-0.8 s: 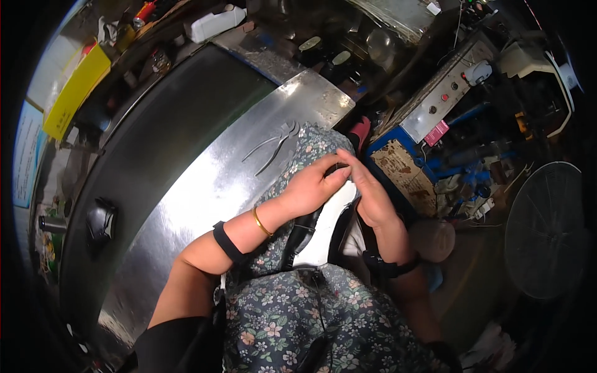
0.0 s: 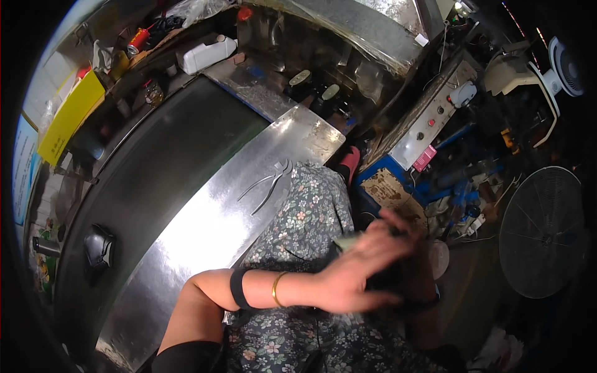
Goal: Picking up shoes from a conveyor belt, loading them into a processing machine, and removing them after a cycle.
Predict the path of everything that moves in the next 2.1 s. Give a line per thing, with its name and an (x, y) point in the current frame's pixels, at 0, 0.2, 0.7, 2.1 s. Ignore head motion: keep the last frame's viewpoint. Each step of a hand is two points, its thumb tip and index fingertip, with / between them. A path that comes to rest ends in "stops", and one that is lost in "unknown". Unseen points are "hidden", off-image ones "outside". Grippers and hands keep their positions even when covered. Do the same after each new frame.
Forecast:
black leather shoe with white sole: (381, 266) (346, 278) (377, 152) (338, 94)
left hand: (389, 291)/(407, 241) (353, 229)/(360, 221) (260, 166)/(258, 150) (258, 165)/(257, 149)
right hand: (408, 241)/(391, 216) (436, 262)/(411, 248) (417, 163)/(403, 153) (452, 226)/(458, 227)

